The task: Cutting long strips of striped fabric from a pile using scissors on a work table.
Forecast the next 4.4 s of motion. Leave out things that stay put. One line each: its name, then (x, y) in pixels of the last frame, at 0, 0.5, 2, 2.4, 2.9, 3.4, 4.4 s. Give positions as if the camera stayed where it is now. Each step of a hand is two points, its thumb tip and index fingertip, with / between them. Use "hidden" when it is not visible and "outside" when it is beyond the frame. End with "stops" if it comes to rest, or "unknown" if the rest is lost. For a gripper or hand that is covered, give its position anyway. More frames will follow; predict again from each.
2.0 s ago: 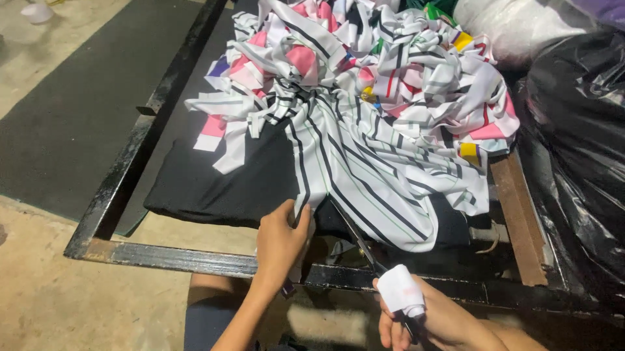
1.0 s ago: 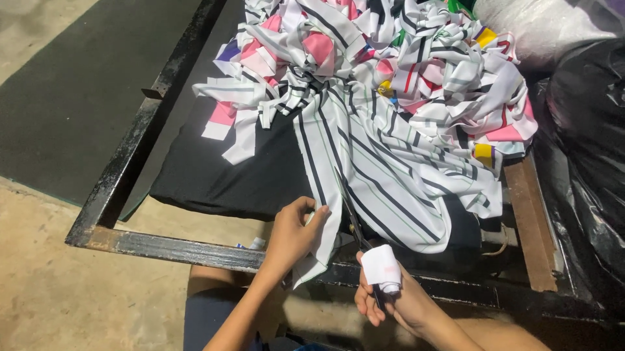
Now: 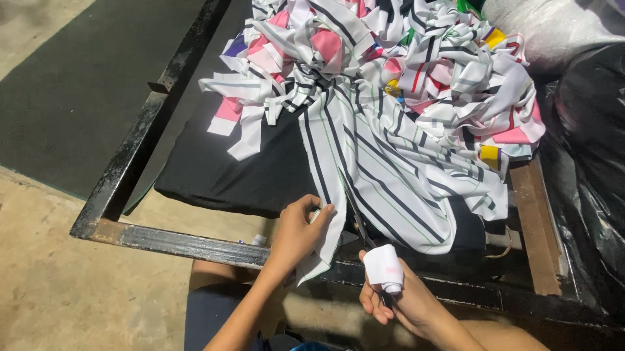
large black scissors with white cloth-wrapped handle: (369, 244) (364, 241) (359, 231) (356, 227) (356, 222) (351, 218) (352, 218)
left hand: (331, 205)/(323, 216) (331, 206)/(325, 215) (331, 208)/(325, 218) (330, 208)/(324, 217) (329, 210)/(322, 220) (329, 211)/(323, 220) (325, 171)/(318, 177)
right hand: (369, 277)/(358, 250) (361, 270)/(348, 248) (355, 262)/(347, 233) (355, 253)/(342, 235) (357, 247)/(348, 227) (343, 227)/(347, 259) (352, 250)/(343, 225)

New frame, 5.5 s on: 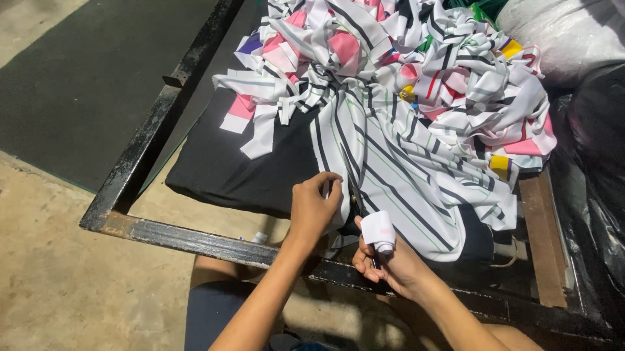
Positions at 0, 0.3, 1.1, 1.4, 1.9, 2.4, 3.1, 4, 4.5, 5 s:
large black scissors with white cloth-wrapped handle: (363, 213) (364, 212) (363, 202) (361, 199) (357, 194) (357, 189) (377, 197) (457, 193) (375, 215) (366, 211)
white fabric with black and green stripes: (398, 172) (399, 171) (399, 171) (399, 170) (399, 170) (400, 170) (398, 162) (411, 168) (408, 173) (408, 172)
left hand: (337, 182)/(342, 182) (338, 183)/(343, 184) (338, 186)/(343, 187) (338, 188)/(343, 186) (338, 189)/(343, 188) (339, 190)/(343, 189) (315, 185)/(317, 185) (390, 205)/(395, 203) (336, 153)/(327, 154) (325, 152)/(321, 143)
right hand: (361, 236)/(361, 246) (364, 243)/(360, 218) (359, 230)/(356, 226) (359, 228)/(362, 233) (357, 221)/(357, 227) (356, 215)/(356, 221) (384, 220)/(386, 230) (467, 228)/(460, 231) (376, 231)/(384, 263) (365, 237)/(364, 241)

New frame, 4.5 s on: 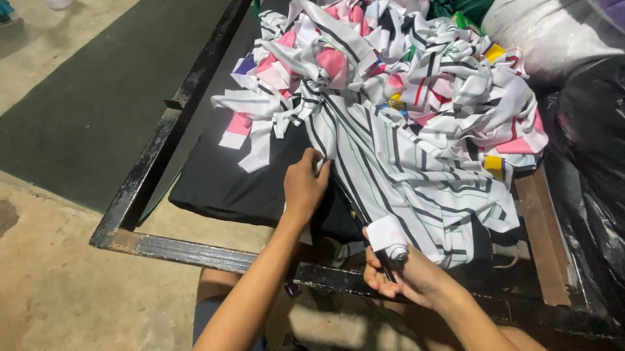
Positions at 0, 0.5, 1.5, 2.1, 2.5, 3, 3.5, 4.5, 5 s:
large black scissors with white cloth-wrapped handle: (365, 220) (357, 217) (343, 202) (344, 194) (342, 193) (341, 190) (341, 186) (442, 181) (396, 172)
white fabric with black and green stripes: (397, 177) (397, 177) (394, 176) (396, 176) (395, 176) (396, 175) (397, 174) (392, 164) (399, 166)
left hand: (327, 162)/(319, 164) (316, 162)/(312, 154) (311, 165)/(310, 162) (313, 166)/(311, 164) (313, 167)/(312, 166) (315, 169)/(314, 169) (315, 172)/(315, 172) (426, 234)/(407, 216) (326, 130)/(333, 116)
right hand: (368, 236)/(376, 266) (358, 242)/(358, 247) (339, 221)/(347, 239) (339, 223)/(348, 230) (338, 226)/(345, 231) (338, 222)/(345, 225) (338, 218)/(345, 223) (450, 191)/(441, 230) (382, 200)/(386, 213)

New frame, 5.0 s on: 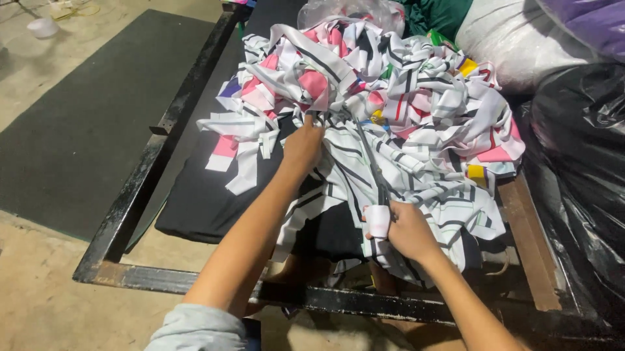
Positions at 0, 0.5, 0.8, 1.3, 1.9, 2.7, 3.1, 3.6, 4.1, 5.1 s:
large black scissors with white cloth-wrapped handle: (381, 187) (411, 183) (410, 188) (397, 245) (396, 280) (375, 269) (372, 268) (373, 269) (370, 266) (365, 260)
white fabric with black and green stripes: (386, 180) (391, 182) (390, 180) (383, 190) stops
left hand: (312, 148)/(319, 134) (377, 126)/(395, 107) (344, 180)/(340, 153) (326, 218)/(316, 181) (332, 218)/(316, 176) (332, 220)/(308, 173) stops
right hand: (368, 216)/(374, 228) (385, 223)/(391, 220) (396, 229)/(388, 215) (382, 269)/(384, 296) (415, 298)/(423, 334) (386, 296)/(372, 298) (373, 293)/(375, 317) (372, 297)/(370, 324) (371, 300)/(365, 310) (361, 285)/(367, 311)

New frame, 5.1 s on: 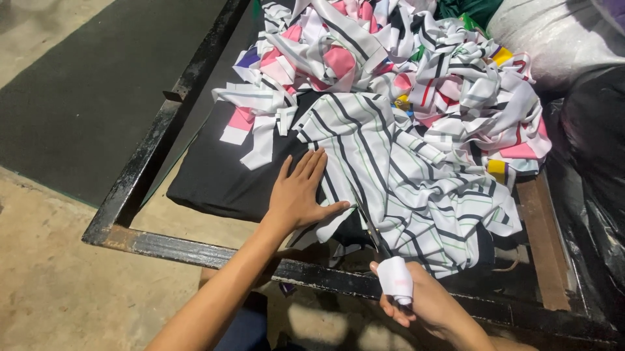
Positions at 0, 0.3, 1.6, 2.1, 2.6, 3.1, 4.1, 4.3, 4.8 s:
large black scissors with white cloth-wrapped handle: (381, 246) (379, 243) (370, 227) (367, 223) (363, 216) (362, 210) (359, 209) (356, 206) (354, 201)
right hand: (376, 270)/(380, 296) (381, 271)/(371, 275) (367, 263)/(347, 261) (368, 256)/(343, 248) (363, 245)/(344, 241) (366, 236)/(358, 222) (358, 234)/(352, 219) (354, 236)/(355, 224) (354, 233)/(350, 213)

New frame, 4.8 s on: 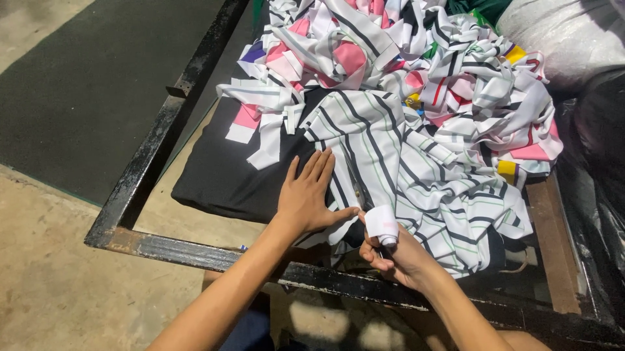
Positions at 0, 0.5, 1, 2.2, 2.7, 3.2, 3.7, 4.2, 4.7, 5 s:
large black scissors with white cloth-wrapped handle: (365, 203) (363, 196) (360, 194) (482, 192) (437, 240) (409, 248) (405, 247) (391, 236) (384, 233) (379, 226)
white fabric with black and green stripes: (404, 177) (404, 177) (404, 177) (418, 177) (424, 175) (425, 183) stops
left hand: (358, 210)/(332, 153) (359, 213)/(333, 157) (356, 213)/(333, 158) (375, 144)/(360, 111) (366, 200)/(355, 153) (362, 221)/(332, 154) (358, 205)/(330, 154) stops
right hand: (366, 236)/(361, 215) (357, 227)/(363, 226) (355, 227)/(356, 226) (472, 217)/(460, 214) (447, 277)/(439, 278) (425, 273)/(414, 274) (407, 275)/(415, 288) (397, 268)/(395, 265) (391, 259)/(375, 252) (390, 260)/(371, 243)

